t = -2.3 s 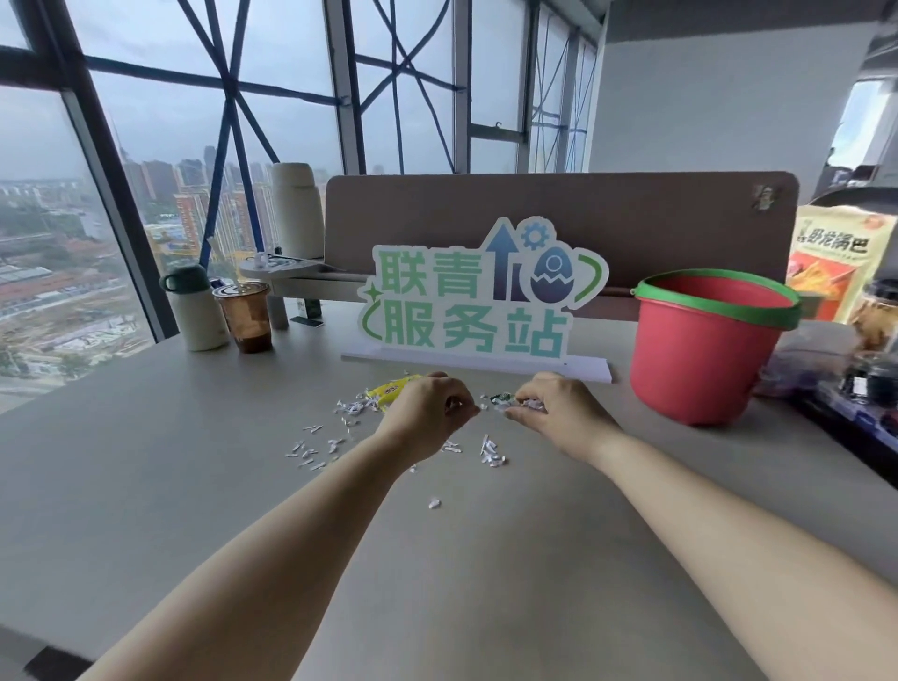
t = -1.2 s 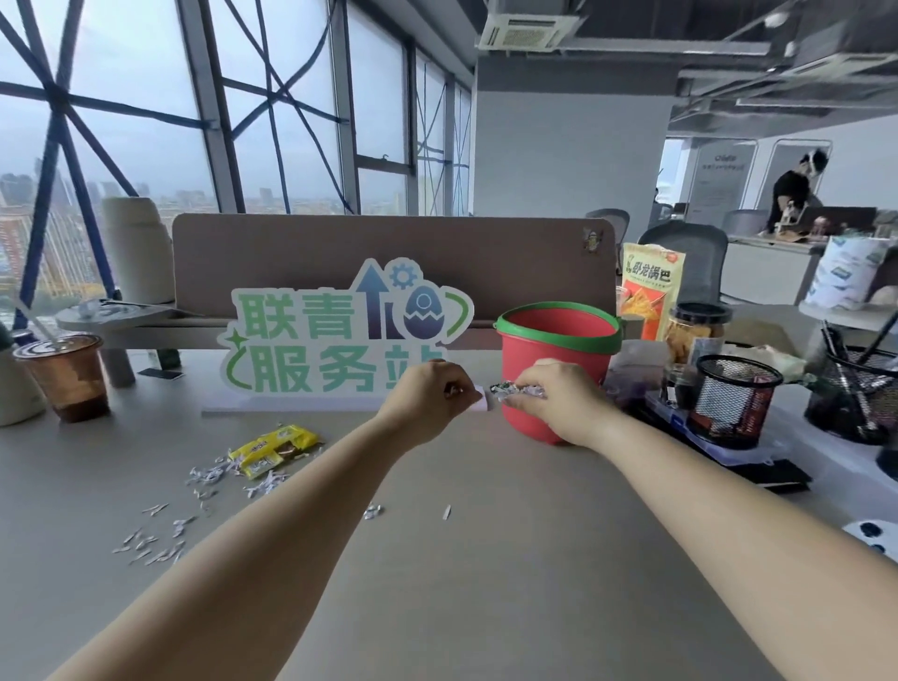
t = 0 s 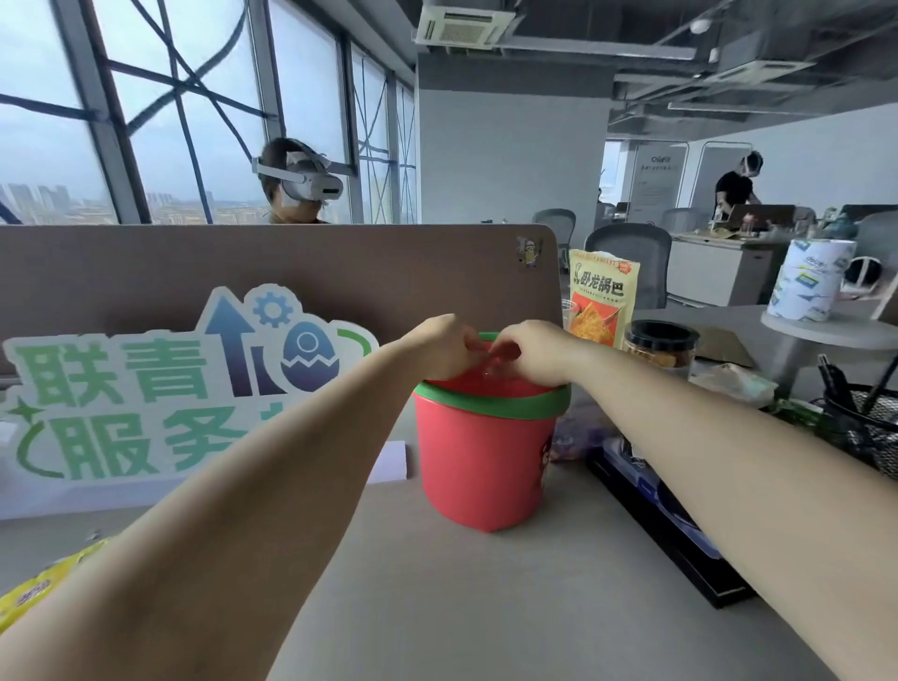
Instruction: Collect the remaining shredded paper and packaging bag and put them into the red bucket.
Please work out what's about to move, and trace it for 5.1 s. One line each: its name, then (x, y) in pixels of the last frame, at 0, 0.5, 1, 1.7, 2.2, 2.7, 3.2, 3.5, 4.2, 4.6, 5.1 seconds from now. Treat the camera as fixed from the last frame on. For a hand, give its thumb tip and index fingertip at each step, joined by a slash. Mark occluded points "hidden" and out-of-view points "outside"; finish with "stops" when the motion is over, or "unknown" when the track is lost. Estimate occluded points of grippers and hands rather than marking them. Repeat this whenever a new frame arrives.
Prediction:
yellow packaging bag: (42, 586) (42, 586) (42, 586) (42, 586) (42, 586) (42, 586) (64, 584) (62, 598) outside stops
white shredded paper: hidden hidden hidden hidden outside outside outside outside outside outside (42, 676)
left hand: (487, 352)/(484, 362) (369, 433)/(376, 420) outside outside outside outside (41, 652)/(31, 582) outside/(13, 608) outside outside outside
right hand: (481, 373)/(487, 363) (423, 424)/(435, 398) outside/(339, 649) outside/(178, 561) outside/(120, 589) (43, 644)/(101, 581) (102, 587)/(124, 554) (74, 611)/(138, 548) outside outside/(12, 658) outside

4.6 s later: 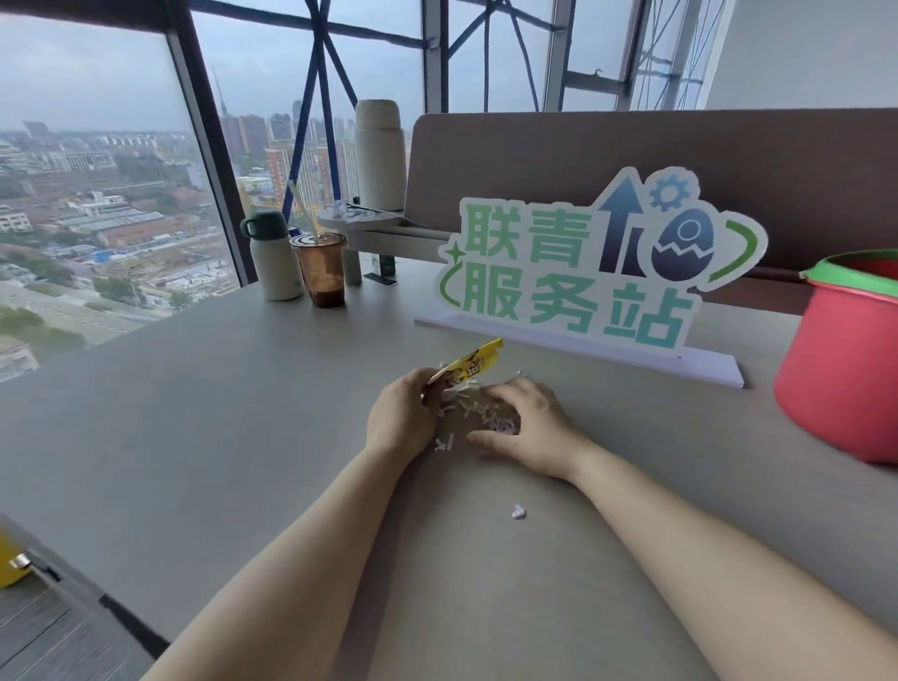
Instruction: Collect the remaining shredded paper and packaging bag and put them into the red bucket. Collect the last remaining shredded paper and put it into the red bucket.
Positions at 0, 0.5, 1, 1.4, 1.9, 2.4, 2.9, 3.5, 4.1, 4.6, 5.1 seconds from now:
yellow packaging bag: (466, 366) (462, 365) (472, 367) (509, 359) (599, 331) (787, 263) outside hidden hidden hidden hidden
white shredded paper: (484, 414) (481, 411) (506, 412) (567, 401) (702, 392) outside hidden hidden hidden (469, 464) (469, 464)
left hand: (439, 382)/(446, 371) (431, 381)/(442, 373) (446, 380)/(452, 370) (481, 368)/(485, 367) (577, 336)/(569, 336) (757, 268)/(733, 282) outside/(874, 228) (888, 247)/outside (866, 265)/(848, 281) (551, 474)/(522, 415) (511, 488)/(463, 404)
right hand: (469, 438)/(481, 391) (465, 426)/(472, 405) (495, 417)/(496, 416) (535, 404)/(539, 406) (635, 389)/(639, 392) (830, 325)/(833, 334) outside outside outside (703, 510)/(719, 455) (537, 486)/(558, 428)

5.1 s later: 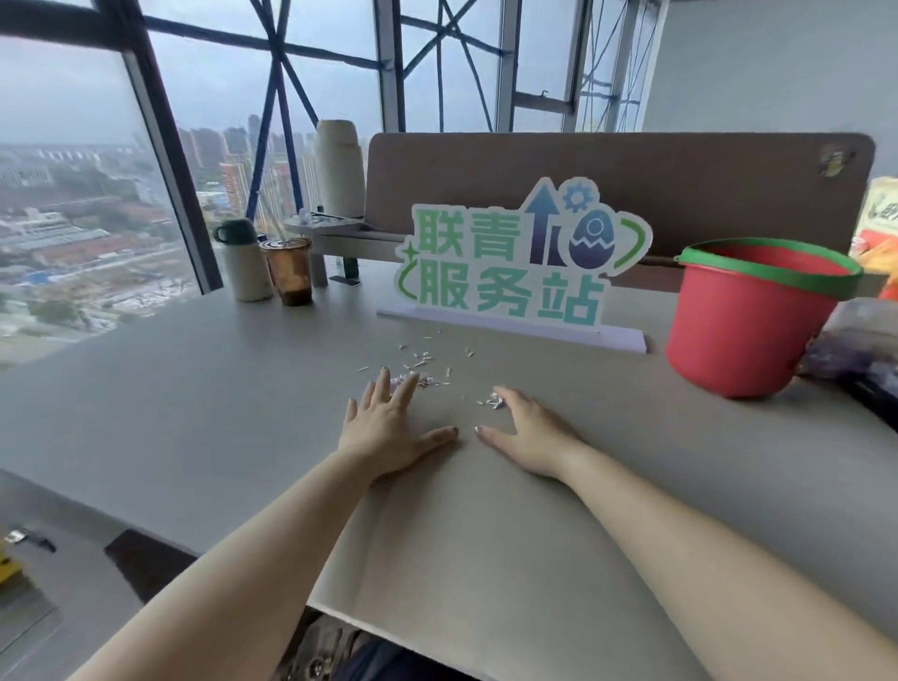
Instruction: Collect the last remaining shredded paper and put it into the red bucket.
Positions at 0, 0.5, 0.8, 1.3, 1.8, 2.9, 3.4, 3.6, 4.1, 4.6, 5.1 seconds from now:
white shredded paper: (417, 376) (410, 371) (421, 378) (417, 388) (417, 387) (426, 412) (416, 419) (426, 419) (437, 431) (448, 424) (437, 425)
left hand: (456, 429)/(418, 370) (423, 377)/(381, 348) (426, 368)/(389, 339) (426, 349)/(407, 330) (413, 348)/(418, 332) (419, 389)/(415, 370) (432, 368)/(443, 359) (436, 385)/(445, 374) (426, 415)/(430, 403) (427, 420)/(431, 394) (407, 422)/(406, 404)
right hand: (477, 427)/(495, 385) (448, 370)/(469, 341) (435, 357)/(458, 332) (428, 345)/(438, 319) (441, 343)/(422, 337) (464, 384)/(448, 372) (463, 381)/(449, 372) (458, 387)/(447, 375) (477, 407)/(458, 399) (460, 407)/(448, 397) (488, 410)/(479, 398)

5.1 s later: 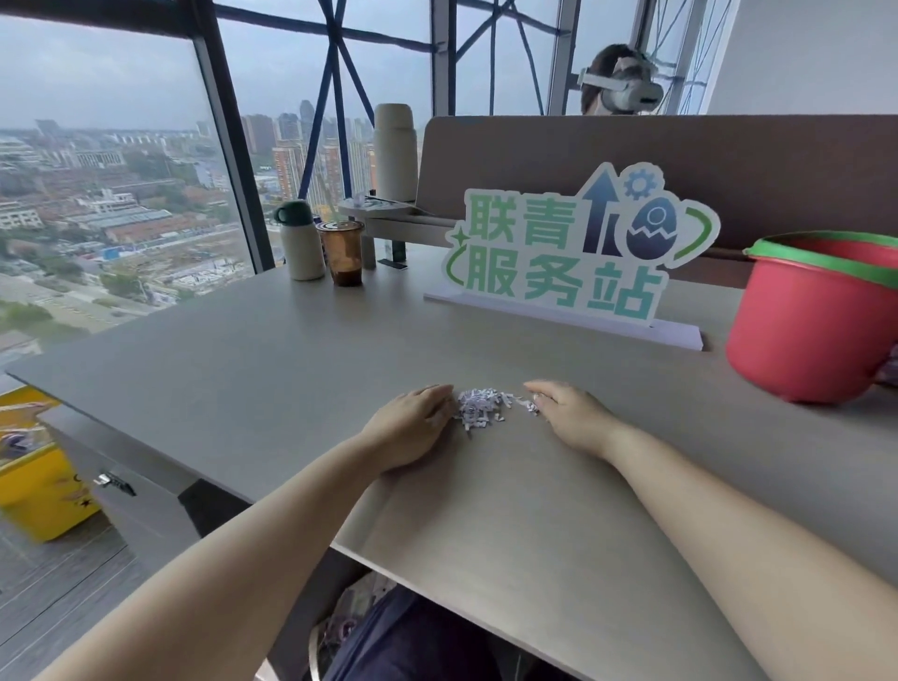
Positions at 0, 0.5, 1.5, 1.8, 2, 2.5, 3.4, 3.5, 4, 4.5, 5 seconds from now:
white shredded paper: (483, 407) (485, 406) (490, 401) (501, 392) (517, 384) (611, 354) (874, 228) (886, 213) (683, 329) (524, 421) (524, 421)
left hand: (453, 402)/(452, 385) (479, 424)/(463, 375) (478, 401)/(481, 400) (493, 389)/(491, 389) (507, 382)/(506, 381) (608, 354)/(603, 352) (858, 232)/(850, 229) (867, 218)/(864, 214) (820, 232)/(836, 229) (706, 284)/(701, 263) (488, 415)/(474, 378)
right hand: (534, 397)/(524, 384) (505, 416)/(511, 371) (493, 398)/(492, 396) (507, 391)/(503, 393) (524, 384)/(522, 386) (625, 352)/(617, 352) (867, 229)/(872, 232) (877, 217)/(876, 218) (891, 241)/(860, 240) (775, 308)/(755, 296) (552, 429)/(553, 394)

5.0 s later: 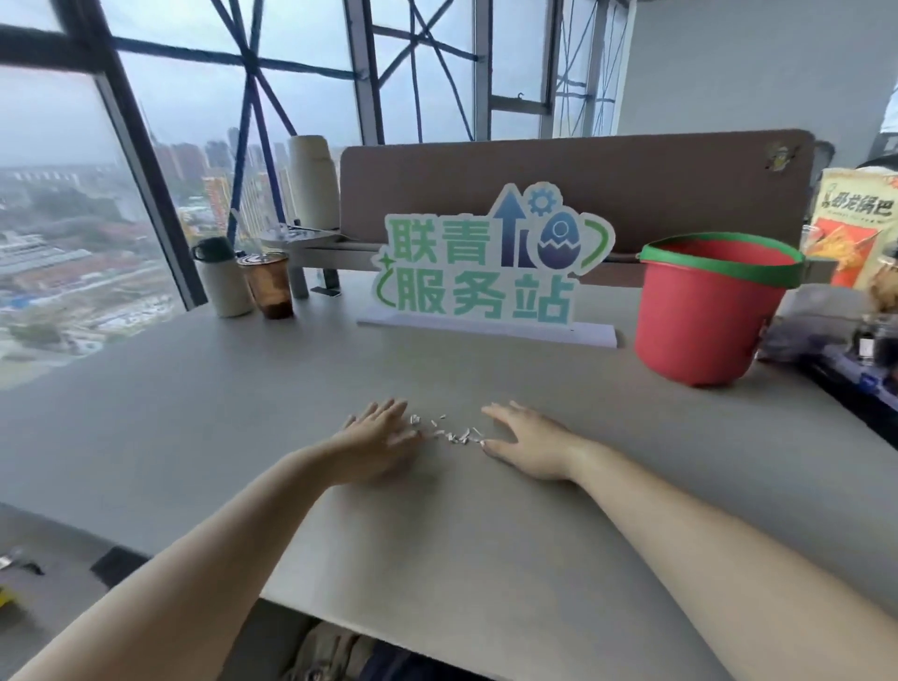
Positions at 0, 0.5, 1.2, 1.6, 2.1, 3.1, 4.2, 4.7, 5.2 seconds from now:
white shredded paper: (452, 433) (430, 427) (431, 431) (436, 432) (433, 435) (435, 436) (429, 432) (434, 435) (441, 436)
left hand: (419, 434)/(405, 399) (424, 439)/(416, 396) (419, 442)/(411, 402) (425, 430)/(425, 420) (424, 434)/(425, 424) (423, 434)/(426, 421) (417, 422)/(418, 425) (418, 432)/(422, 432) (425, 431)/(435, 428)
right hand: (481, 440)/(481, 405) (443, 425)/(435, 401) (437, 435)/(441, 398) (441, 438)/(440, 414) (443, 433)/(439, 418) (441, 445)/(441, 421) (439, 427)/(441, 429) (448, 431)/(451, 434) (449, 432)/(450, 434)

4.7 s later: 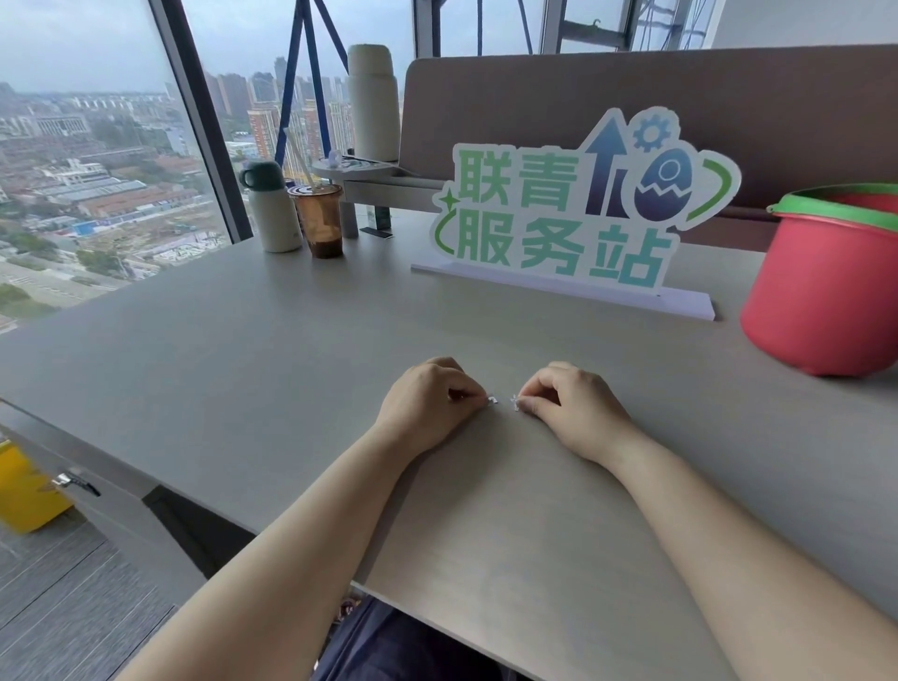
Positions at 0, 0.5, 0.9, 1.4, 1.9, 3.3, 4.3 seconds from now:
white shredded paper: (500, 402) (508, 404) (517, 405) (514, 403) (506, 402) (480, 367) outside
left hand: (484, 397)/(487, 397) (493, 397)/(503, 395) (490, 394)/(500, 397) (493, 394)/(500, 397) (495, 396)/(505, 402) (507, 360)/(512, 363) outside
right hand: (518, 400)/(521, 402) (519, 400)/(520, 403) (521, 407)/(516, 406) (515, 411)/(513, 400) (511, 403)/(514, 406) (556, 358)/(558, 367) outside

